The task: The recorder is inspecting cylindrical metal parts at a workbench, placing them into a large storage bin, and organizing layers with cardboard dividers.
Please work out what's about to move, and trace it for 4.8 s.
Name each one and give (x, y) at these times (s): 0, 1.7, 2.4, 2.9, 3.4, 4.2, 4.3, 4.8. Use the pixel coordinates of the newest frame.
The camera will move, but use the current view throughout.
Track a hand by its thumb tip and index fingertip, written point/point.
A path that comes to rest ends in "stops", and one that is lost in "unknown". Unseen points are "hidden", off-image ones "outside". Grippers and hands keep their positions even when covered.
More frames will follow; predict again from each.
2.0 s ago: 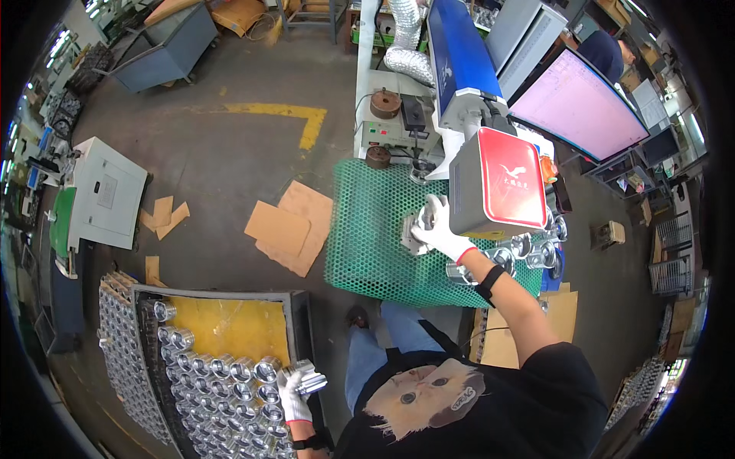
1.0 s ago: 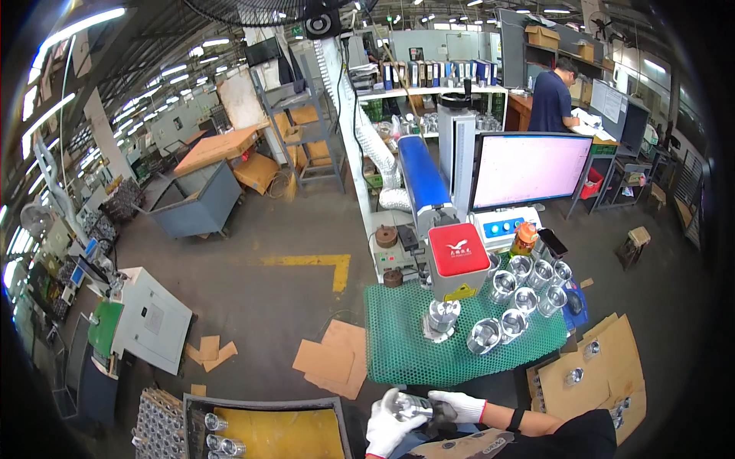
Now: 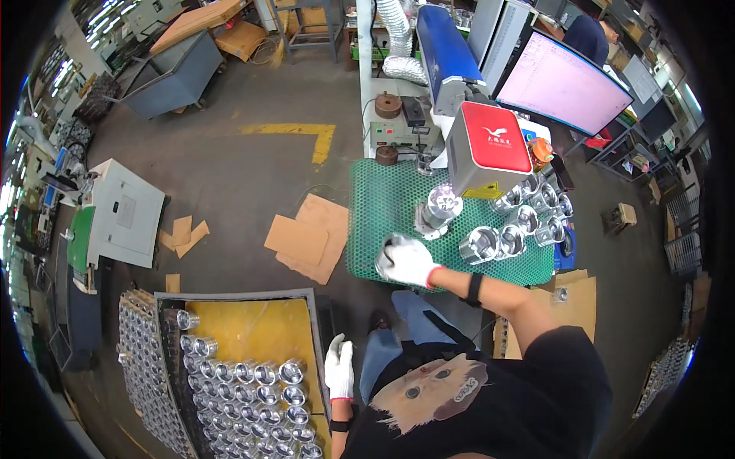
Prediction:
shiny aluminium piston: (395, 255) (399, 183) stops
shiny aluminium piston: (442, 205) (442, 205) (438, 194) (364, 262) (334, 378) (420, 317) (424, 312) (397, 230)
shiny aluminium piston: (479, 244) (349, 311) (480, 287) (442, 207) stops
left hand: (348, 344)/(342, 335) (315, 316)/(331, 295) (451, 210)/(442, 191) (374, 270)/(346, 249) (330, 374)/(310, 367) (429, 330)/(400, 292) (432, 329)/(401, 287) (359, 334)/(337, 317)
right hand: (386, 261)/(391, 253) (380, 313)/(366, 297) (494, 270)/(476, 274) (437, 219)/(441, 197) (430, 216)/(434, 188) (428, 287)/(412, 296) (428, 287)/(414, 294) (392, 244)/(399, 240)

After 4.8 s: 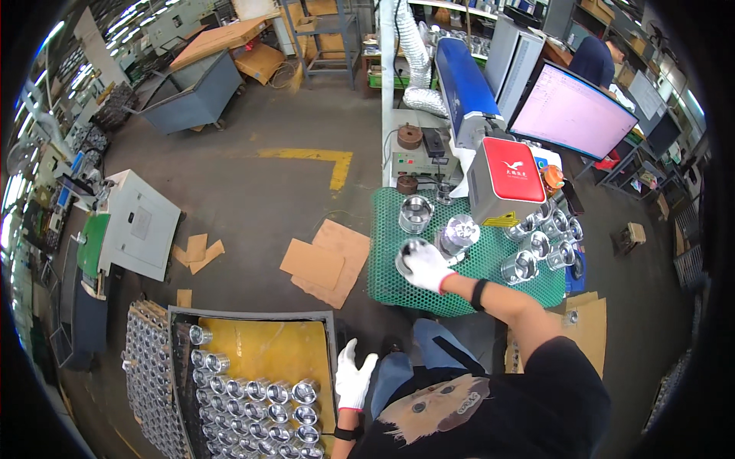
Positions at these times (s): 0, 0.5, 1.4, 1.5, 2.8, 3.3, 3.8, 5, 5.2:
shiny aluminium piston: (413, 257) (409, 242) stops
shiny aluminium piston: (458, 234) (458, 234) (458, 234) (458, 234) (392, 298) (341, 388) (394, 343) (432, 270) (432, 270)
shiny aluminium piston: (519, 267) (519, 267) (376, 353) (379, 344) (453, 235) (449, 236) (459, 234) stops
left hand: (375, 356)/(354, 341) (405, 327)/(389, 312) (339, 342)/(364, 326) (331, 349)/(356, 326) (402, 309)/(378, 286) (341, 386)/(322, 373) (385, 341)/(383, 324) (386, 331)/(390, 329) (396, 319)/(402, 319)
right hand: (408, 271)/(415, 267) (449, 313)/(448, 302) (400, 346)/(388, 335) (399, 341)/(388, 327) (445, 246)/(446, 233) (438, 235)/(448, 212) (452, 298)/(455, 279) (494, 260)/(501, 253) (531, 256)/(536, 248)

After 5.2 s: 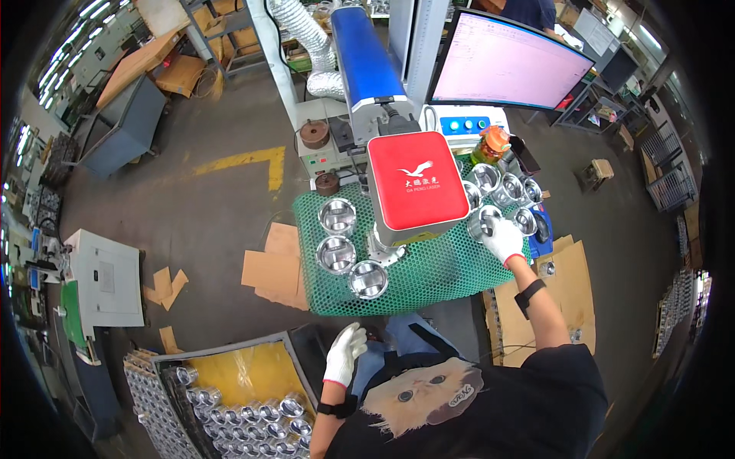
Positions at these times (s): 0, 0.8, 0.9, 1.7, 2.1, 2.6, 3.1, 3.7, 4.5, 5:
shiny aluminium piston: (369, 280) (369, 280) (369, 280) (369, 280) (369, 280) (369, 280) (369, 280) (369, 280) (370, 273) (432, 289)
shiny aluminium piston: (385, 244) (385, 244) (385, 244) (361, 253) (349, 258) (309, 400) (332, 365) (392, 334) (388, 308) (441, 328)
shiny aluminium piston: (485, 223) (342, 370) (337, 365) (479, 289) (440, 262) (388, 228) stops
left hand: (348, 330)/(356, 326) (335, 357)/(342, 343) (314, 363)/(326, 343) (401, 238)/(387, 219) (371, 274)/(326, 243) (310, 400)/(289, 391) (357, 372)/(310, 348) (363, 328)/(385, 318) (369, 292)/(387, 287) (340, 255)/(334, 231)
right hand: (484, 234)/(490, 223) (357, 367)/(348, 359) (352, 354)/(345, 347) (495, 262)/(474, 272) (421, 230)/(418, 220) (374, 237)/(378, 208) (381, 298)/(380, 291) (391, 348)/(396, 335) (387, 296)/(374, 276) (445, 315)/(438, 300)

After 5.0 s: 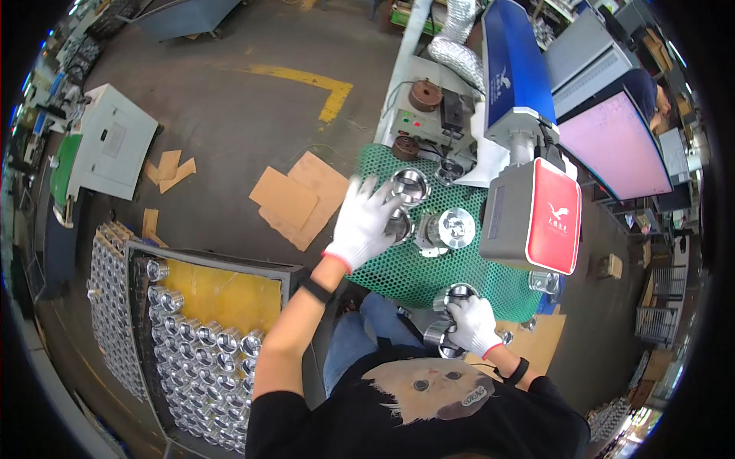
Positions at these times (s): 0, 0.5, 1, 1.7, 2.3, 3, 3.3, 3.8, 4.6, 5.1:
shiny aluminium piston: (409, 187) (395, 193) (238, 394) (231, 347) (239, 311) (228, 319) stops
shiny aluminium piston: (397, 225) (384, 239) (276, 401) (246, 358) (254, 316) (278, 314) (253, 324) stops
shiny aluminium piston: (457, 299) (466, 294) (293, 317) (193, 309) (184, 312) stops
shiny aluminium piston: (443, 337) (453, 334) (329, 344) (217, 314) (204, 316) stops
shiny aluminium piston: (515, 235) (515, 235) (515, 235) (515, 235) (515, 235) (515, 235) (515, 235) (515, 235) (501, 251) (364, 341)
left hand: (390, 228)/(395, 201) (384, 216)/(392, 205) (265, 393)/(251, 388) (244, 349)/(232, 342) (250, 312)/(241, 304) (248, 372)/(236, 371) (263, 398)/(251, 395) (294, 369)/(283, 357) (362, 334)/(354, 319) (349, 325)/(362, 308)
right hand: (454, 327)/(453, 311) (466, 325)/(465, 307) (330, 331)/(314, 318) (208, 307)/(206, 307) (241, 299)/(229, 291) (282, 305)/(285, 301) (254, 317)/(259, 304) (360, 350)/(360, 335) (491, 257)/(494, 253) (397, 337)/(380, 324)

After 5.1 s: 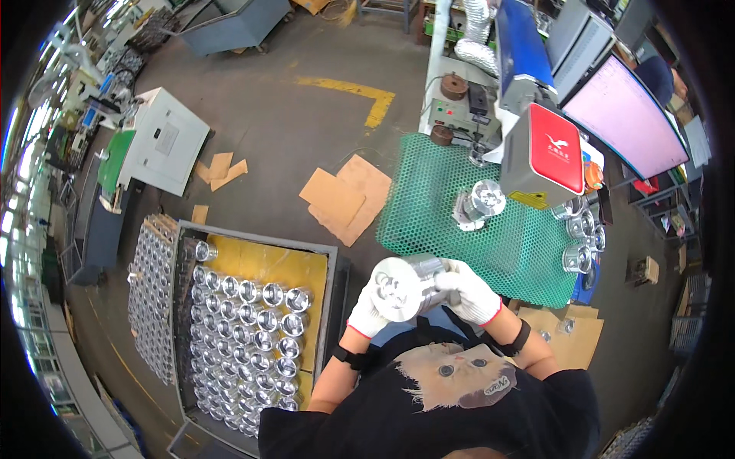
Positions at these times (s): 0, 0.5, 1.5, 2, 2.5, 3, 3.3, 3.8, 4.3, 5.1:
shiny aluminium piston: (483, 200) (483, 200) (370, 256) (338, 333) (386, 292) (437, 307) (414, 310) (427, 199) (441, 164) (441, 164)
shiny aluminium piston: (405, 287) (439, 275) (477, 207) (480, 200) (485, 204) stops
shiny aluminium piston: (567, 208) (567, 208) (567, 208) (567, 208) (567, 208) (567, 208) (567, 208) (567, 208) (567, 208) (550, 245)
left hand: (393, 282)/(405, 269) (421, 259)/(436, 266) (376, 251)/(360, 234) (335, 327)/(332, 319) (396, 303)/(369, 273) (442, 327)/(430, 280) (421, 329)/(403, 281) (381, 320)/(355, 292) (413, 288)/(398, 264) (395, 292)/(385, 274)
right hand: (435, 280)/(421, 273) (446, 283)/(445, 242) (470, 218)/(477, 200) (467, 199)/(480, 177) (455, 265)/(456, 255) (441, 283)/(430, 285) (420, 285)/(406, 292) (420, 207)/(424, 201) (434, 262)/(430, 248) (534, 260)/(535, 255)

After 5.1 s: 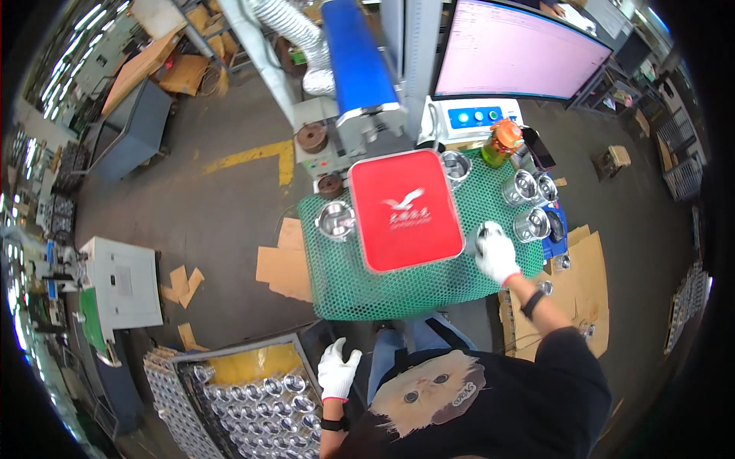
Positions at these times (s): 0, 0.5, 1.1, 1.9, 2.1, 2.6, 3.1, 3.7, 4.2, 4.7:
shiny aluminium piston: (392, 243) (392, 243) (392, 243) (310, 365) (321, 397) (325, 362) (414, 345) (361, 294) (334, 258) (336, 261)
shiny aluminium piston: (487, 238) (326, 382) (445, 317) (391, 229) (393, 233) (379, 236) (389, 248) (389, 248) (389, 248) hidden
left hand: (358, 353)/(342, 341) (302, 370)/(317, 350) (420, 318)/(404, 298) (315, 364)/(292, 350) (321, 394)/(301, 387) (332, 366)/(305, 350) (416, 355)/(381, 332) (350, 373)/(317, 356) (348, 365)/(321, 349) (378, 325)/(359, 307)
right hand: (480, 254)/(480, 247) (343, 374)/(337, 365) (458, 293)/(441, 301) (380, 247)/(387, 215) (385, 253)/(391, 219) (377, 253)/(382, 228) (414, 318)/(406, 324) (356, 307)/(364, 299) (339, 288)/(330, 274) (458, 186)/(450, 173)

